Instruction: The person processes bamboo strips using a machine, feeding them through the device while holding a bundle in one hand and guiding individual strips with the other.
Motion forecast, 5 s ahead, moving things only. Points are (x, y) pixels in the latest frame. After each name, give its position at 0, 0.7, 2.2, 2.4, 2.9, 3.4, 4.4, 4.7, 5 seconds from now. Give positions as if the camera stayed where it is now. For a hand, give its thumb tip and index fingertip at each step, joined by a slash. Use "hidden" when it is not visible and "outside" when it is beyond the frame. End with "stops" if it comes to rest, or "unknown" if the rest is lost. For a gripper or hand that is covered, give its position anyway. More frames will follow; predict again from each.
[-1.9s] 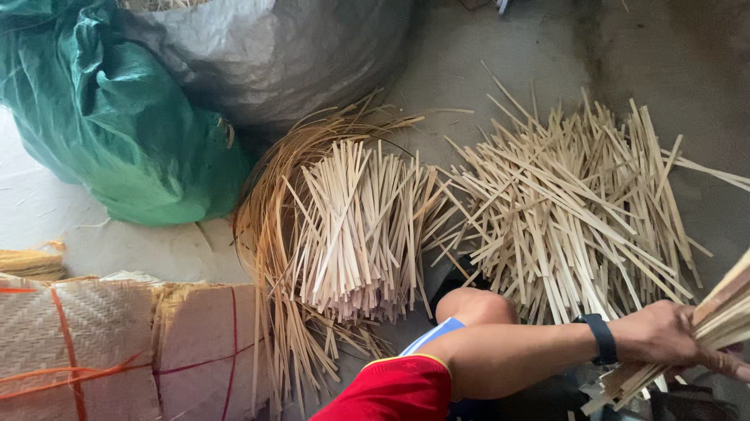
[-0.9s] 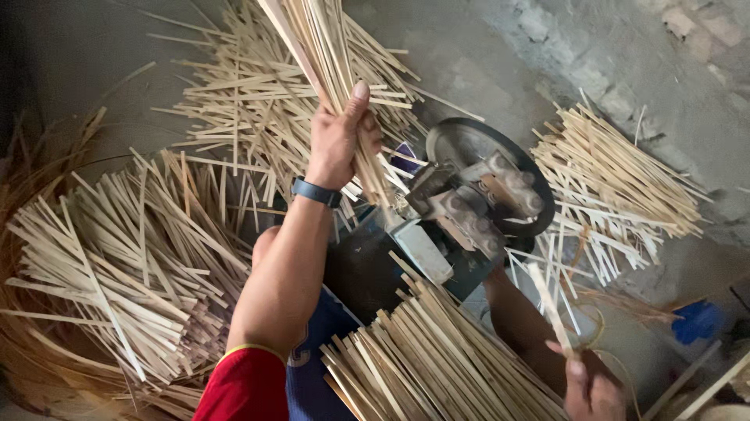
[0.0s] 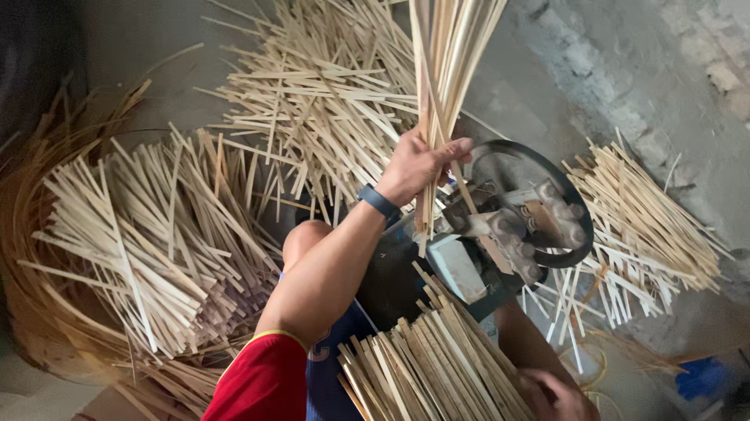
thick bundle of bamboo strips: (441, 99) (400, 90) (415, 94) (425, 99) (395, 86) (421, 97) (412, 89) (420, 90) (392, 77)
single bamboo strip: hidden hidden (527, 297) (439, 185) hidden hidden hidden hidden hidden
single bamboo strip: hidden hidden hidden hidden (578, 356) (508, 273) hidden hidden hidden
single bamboo strip: hidden hidden hidden hidden hidden hidden (518, 282) (408, 93) hidden
left hand: (465, 141)/(458, 134) (438, 119)/(430, 118) (450, 131)/(436, 121) (453, 134)/(441, 125) (422, 93)/(421, 102) (450, 131)/(438, 126) (446, 122)/(431, 113) (449, 121)/(440, 111) (421, 88)/(414, 95)
right hand: (524, 373)/(528, 367) (573, 367)/(577, 354) (550, 323)/(554, 329) (533, 327)/(539, 324) (583, 372)/(586, 360) (541, 320)/(551, 312) (556, 331)/(570, 317) (507, 363)/(505, 355) (548, 370)/(545, 356)

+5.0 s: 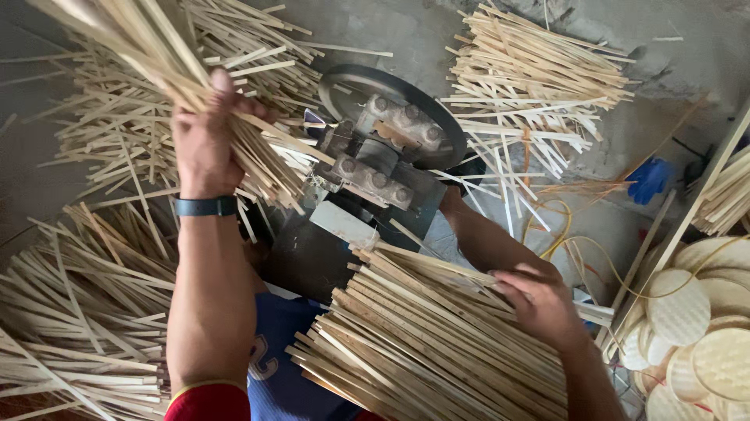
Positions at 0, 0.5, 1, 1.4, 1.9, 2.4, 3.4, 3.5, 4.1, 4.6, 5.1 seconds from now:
thick bundle of bamboo strips: (182, 76) (186, 81) (213, 85) (210, 77) (174, 82) (227, 80) (221, 80) (220, 79) (169, 85) (224, 90) (192, 90)
single bamboo strip: (486, 278) (515, 262) hidden hidden hidden hidden hidden hidden hidden hidden hidden
single bamboo strip: hidden hidden (457, 223) (227, 80) hidden hidden hidden hidden hidden hidden hidden
single bamboo strip: hidden hidden hidden hidden (476, 244) (315, 143) hidden hidden hidden hidden hidden
single bamboo strip: hidden hidden hidden hidden hidden hidden (284, 127) (225, 86) hidden hidden hidden
single bamboo strip: hidden hidden hidden hidden hidden hidden hidden hidden (498, 247) (245, 108) hidden
left hand: (219, 75)/(226, 84) (241, 87)/(236, 88) (271, 108)/(255, 98) (265, 93)/(260, 88) (223, 86)/(222, 96) (279, 102)/(272, 95) (275, 107)/(262, 93) (276, 106)/(264, 93) (214, 87)/(224, 100) (271, 107)/(268, 100) (234, 93)/(243, 107)
right hand: (500, 284)/(496, 272) (545, 279)/(548, 269) (508, 247)/(513, 250) (464, 282)/(466, 272) (485, 249)/(485, 243) (462, 270)/(466, 258) (462, 270)/(465, 262) (468, 282)/(469, 275) (468, 238)/(472, 226) (466, 307)/(462, 297) (523, 276)/(526, 274)

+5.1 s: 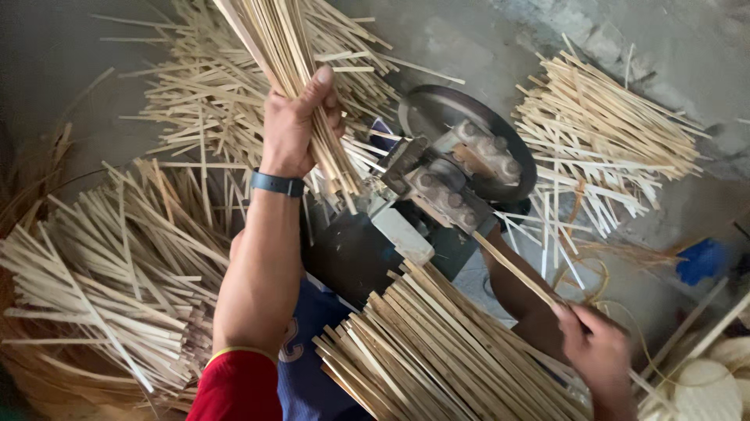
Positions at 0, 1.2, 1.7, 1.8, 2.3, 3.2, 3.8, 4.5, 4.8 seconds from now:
thick bundle of bamboo strips: (287, 64) (266, 55) (311, 61) (313, 59) (314, 57) (308, 54) (267, 44) (310, 57) (259, 46)
single bamboo strip: hidden hidden (544, 278) (545, 281) (317, 65) hidden hidden hidden hidden
single bamboo strip: hidden hidden hidden hidden hidden hidden (548, 280) (326, 72) hidden
left hand: (326, 74)/(327, 88) (308, 61)/(313, 70) (355, 93)/(342, 81) (357, 92)/(343, 81) (355, 88)/(348, 77) (344, 92)/(340, 86) (307, 64)/(302, 62) (346, 80)/(350, 81) (297, 52)/(302, 61)
right hand: (561, 308)/(562, 306) (533, 278)/(535, 269) (505, 255)/(515, 244) (500, 253)/(508, 243) (490, 304)/(491, 299) (489, 279)/(495, 266) (515, 267)/(518, 253) (491, 306)/(488, 297) (490, 316)/(490, 302)

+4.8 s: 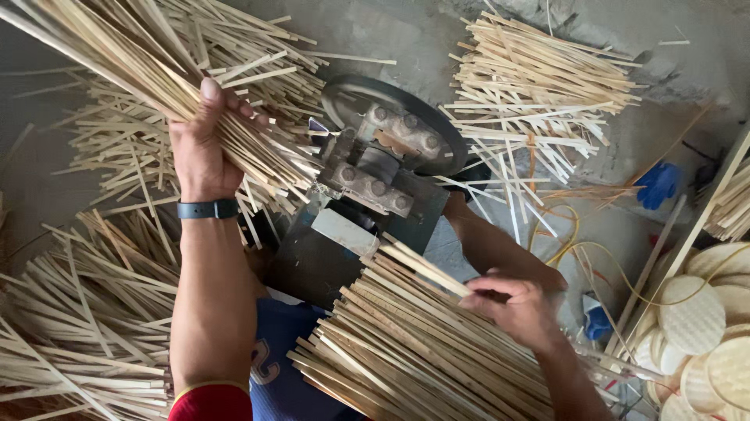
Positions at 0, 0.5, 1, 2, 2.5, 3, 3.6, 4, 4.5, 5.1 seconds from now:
thick bundle of bamboo strips: (166, 84) (166, 79) (194, 80) (156, 92) (531, 243) (592, 153) hidden hidden hidden hidden
large stack of bamboo slats: (428, 345) (428, 345) (428, 345) (428, 345) (428, 345) (423, 326) (421, 328) (426, 337) (431, 341) (422, 358)
single bamboo strip: (480, 297) (488, 284) (525, 252) hidden hidden hidden hidden hidden hidden hidden
left hand: (208, 83)/(218, 89) (214, 82)/(224, 92) (248, 100)/(249, 100) (209, 98)/(219, 101) (455, 332)/(456, 308) (417, 340)/(402, 299) (418, 332)/(409, 300) (414, 383)/(400, 325) (415, 378)/(411, 325) (422, 324)/(434, 314)
right hand: (466, 301)/(465, 286) (470, 272)/(464, 263) (457, 229)/(459, 219) (437, 288)/(441, 290) (482, 291)/(459, 239) (573, 134)/(562, 130) (406, 282)/(406, 268) (413, 288)/(424, 254) (431, 265)/(434, 258) (463, 280)/(462, 272)

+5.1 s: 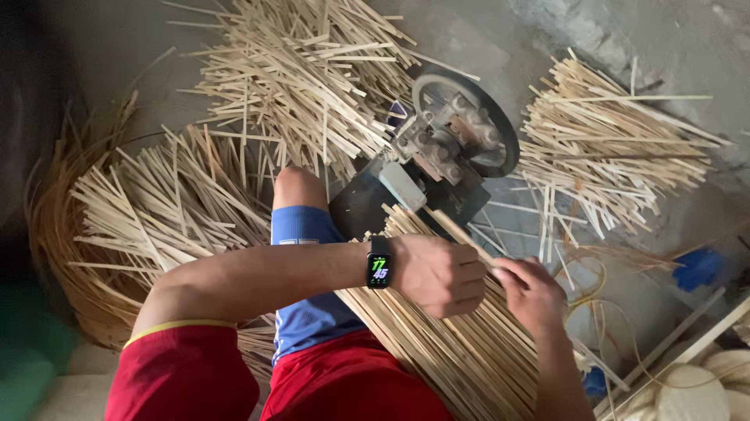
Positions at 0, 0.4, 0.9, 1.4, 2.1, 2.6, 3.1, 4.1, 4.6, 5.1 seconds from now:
thin bundle of bamboo strips: hidden hidden hidden hidden (285, 59) (259, 90) (331, 79) (335, 78) (290, 61) (307, 72)
single bamboo strip: (498, 267) (527, 266) (507, 251) (300, 62) hidden hidden hidden hidden hidden hidden
single bamboo strip: hidden hidden hidden hidden hidden (518, 261) (460, 219) hidden hidden hidden
single bamboo strip: hidden hidden hidden hidden hidden hidden hidden hidden (496, 280) (523, 266)
left hand: (455, 293)/(470, 284) (439, 264)/(453, 258) (354, 120)/(347, 113) (363, 102)/(360, 108) (275, 79)/(290, 108) (268, 104)/(271, 114) (368, 112)/(364, 114) (367, 104)/(371, 115) (316, 79)/(331, 90) (336, 95)/(344, 110)
right hand: (500, 271)/(500, 263) (515, 258)/(516, 245) (471, 224)/(474, 220) (464, 257)/(474, 248) (474, 278)/(474, 272) (506, 254)/(507, 245) (469, 240)/(478, 226) (470, 270)/(478, 262) (501, 276)/(500, 273) (522, 268)/(525, 262)

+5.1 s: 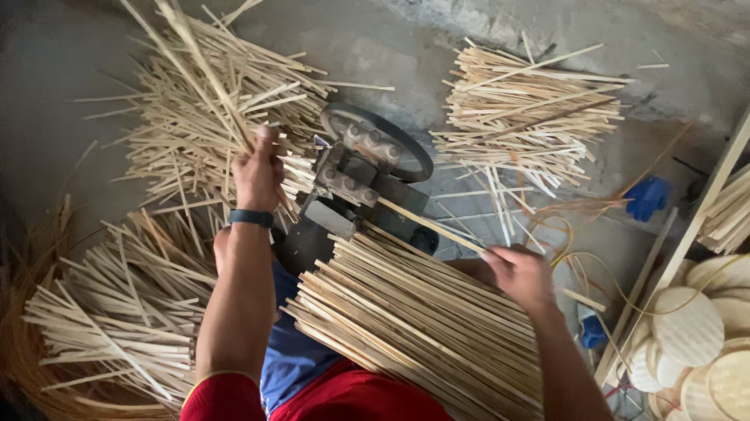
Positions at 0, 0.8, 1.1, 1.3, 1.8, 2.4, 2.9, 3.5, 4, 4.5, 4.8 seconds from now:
thin bundle of bamboo strips: (229, 111) (207, 117) (213, 106) (243, 111) (242, 103) (186, 107) (210, 117) (259, 114) (209, 96) (221, 108) (230, 110)
single bamboo strip: hidden (457, 273) (479, 251) (474, 246) (206, 84) hidden hidden hidden hidden hidden hidden
single bamboo strip: hidden hidden hidden hidden hidden hidden (485, 276) (413, 214) hidden hidden hidden
left hand: (264, 128)/(277, 139) (257, 132)/(267, 138) (252, 124)/(262, 136) (285, 138)/(288, 148) (281, 121)/(290, 129) (217, 124)/(241, 133) (238, 134)/(258, 143) (298, 136)/(302, 144) (240, 111)/(260, 125) (247, 125)/(268, 137) (253, 123)/(274, 137)
right hand: (485, 254)/(487, 247) (451, 276)/(453, 266) (468, 247)/(469, 239) (451, 237)/(454, 228) (442, 270)/(442, 264) (467, 269)/(468, 261) (482, 281)/(484, 275) (449, 240)/(453, 230) (465, 260)/(462, 260) (453, 268)/(457, 257) (451, 270)/(450, 265)

